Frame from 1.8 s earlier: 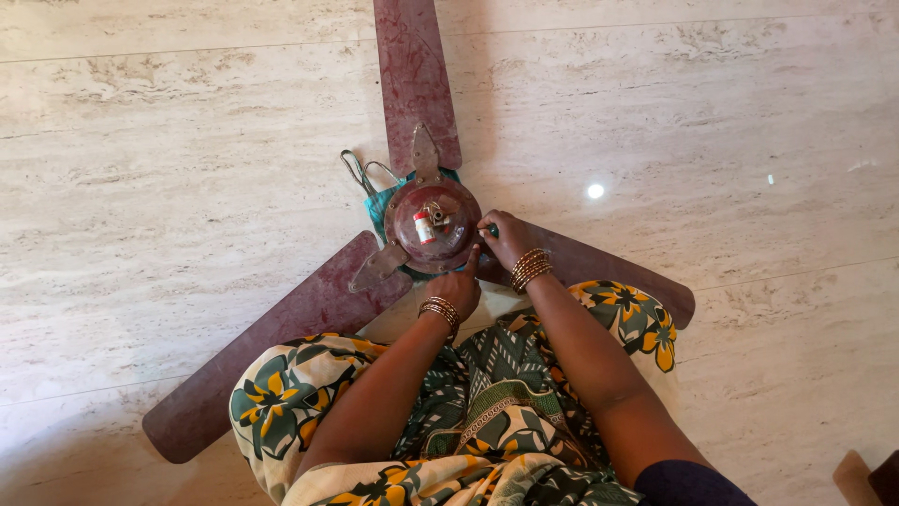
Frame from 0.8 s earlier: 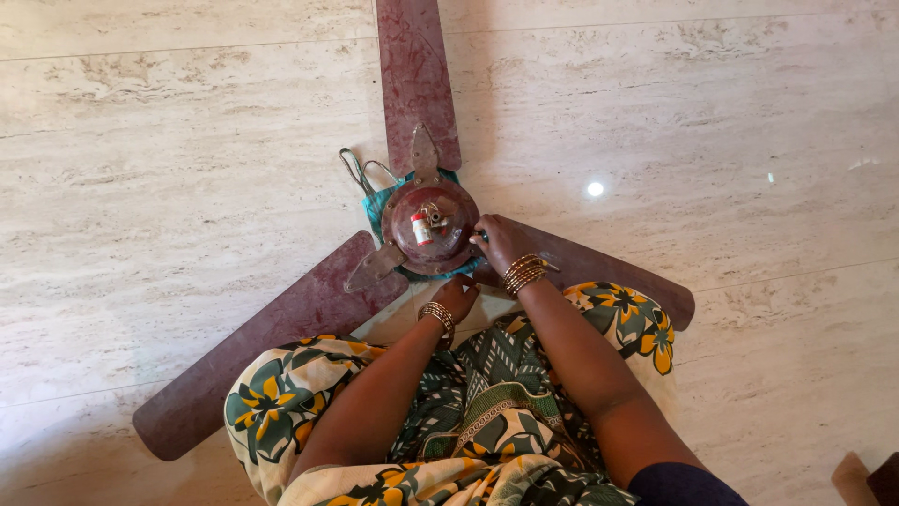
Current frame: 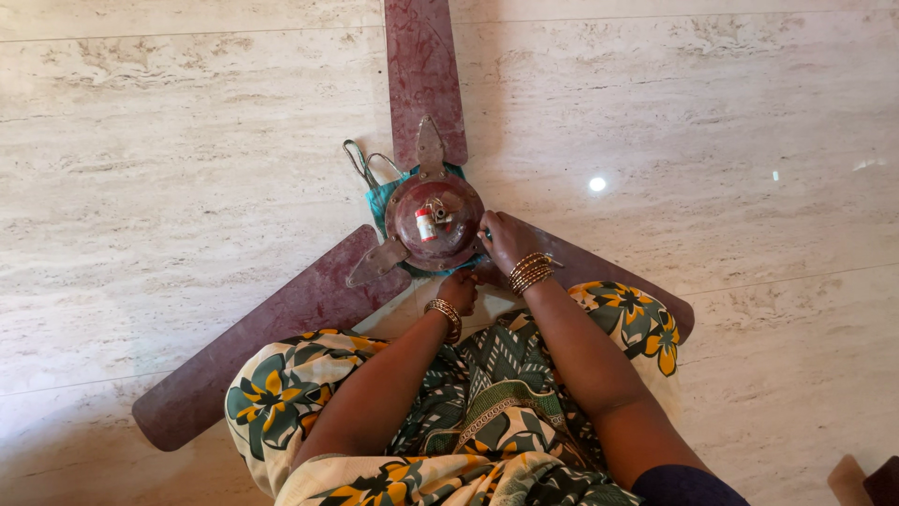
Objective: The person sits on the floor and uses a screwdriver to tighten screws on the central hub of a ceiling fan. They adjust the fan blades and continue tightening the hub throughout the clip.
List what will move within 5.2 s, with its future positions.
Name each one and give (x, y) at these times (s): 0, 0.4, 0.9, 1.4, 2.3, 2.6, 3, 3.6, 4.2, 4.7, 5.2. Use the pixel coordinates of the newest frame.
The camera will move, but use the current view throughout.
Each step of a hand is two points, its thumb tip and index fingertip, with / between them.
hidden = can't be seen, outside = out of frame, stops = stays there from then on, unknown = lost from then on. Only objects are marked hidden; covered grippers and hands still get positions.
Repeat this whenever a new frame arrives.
green-handled screwdriver: (487, 235) (486, 234) (498, 248) (500, 247) (476, 245) (475, 245) (474, 244) (474, 247) (475, 246) (506, 226) (500, 237)
left hand: (476, 277)/(480, 282) (474, 276)/(478, 281) (460, 231)/(483, 240) (462, 233)/(470, 229) (480, 279)/(471, 272) (479, 279)/(471, 271) (477, 279)/(468, 270) (476, 279)/(470, 273) (478, 280)/(468, 274) (461, 244)/(459, 240) (479, 254)/(474, 232)
right hand: (481, 232)/(488, 226) (480, 231)/(486, 224) (485, 244)/(489, 236) (485, 244)/(489, 235) (474, 248)/(475, 239) (475, 248)/(475, 239) (466, 248)/(476, 237) (472, 249)/(476, 238) (468, 246)/(477, 240) (488, 224)/(494, 214) (490, 231)/(488, 218)

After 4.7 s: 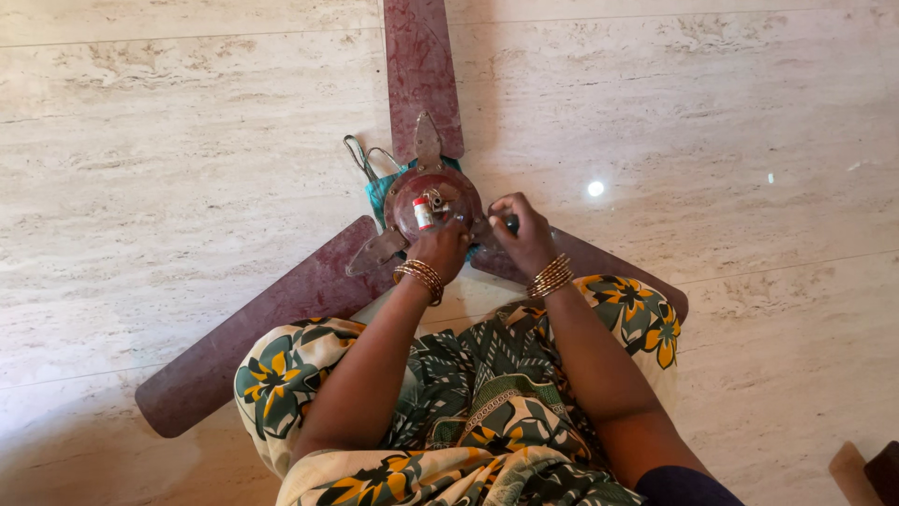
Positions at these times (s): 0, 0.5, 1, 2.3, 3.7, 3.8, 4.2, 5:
green-handled screwdriver: (508, 222) (504, 232) (490, 223) (487, 225) (485, 230) (482, 230) (475, 228) (472, 231)
left hand: (464, 240)/(462, 236) (482, 250)/(477, 228) (471, 238)/(478, 221) (465, 239)/(471, 220) (468, 277)/(465, 248) (470, 278)/(465, 256) (472, 249)/(468, 220) (474, 244)/(473, 219)
right hand: (491, 220)/(497, 209) (493, 226)/(491, 213) (482, 230)/(482, 206) (475, 230)/(480, 211) (475, 235)/(479, 214) (473, 237)/(477, 214) (464, 240)/(475, 209) (476, 237)/(478, 212)

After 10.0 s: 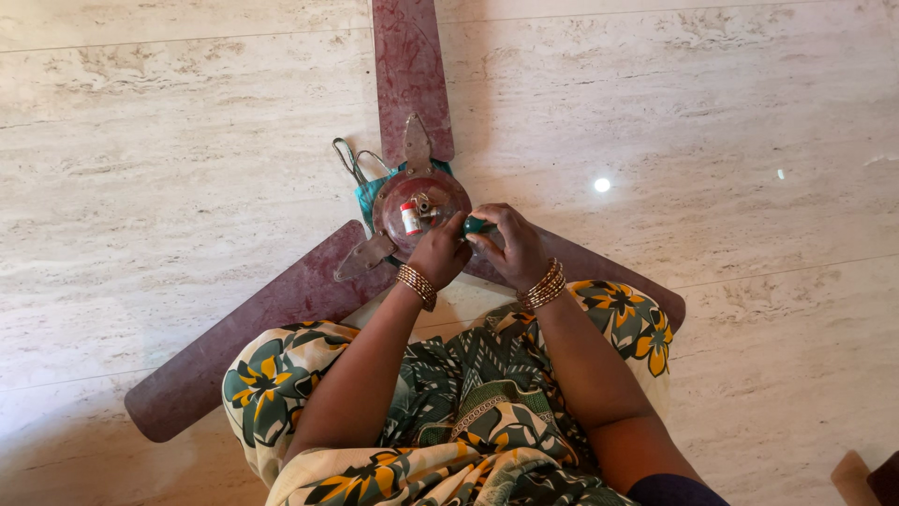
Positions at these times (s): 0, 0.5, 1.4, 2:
right hand: (469, 236)/(480, 211) (468, 234)/(478, 207) (463, 227)/(469, 205) (448, 241)/(474, 214)

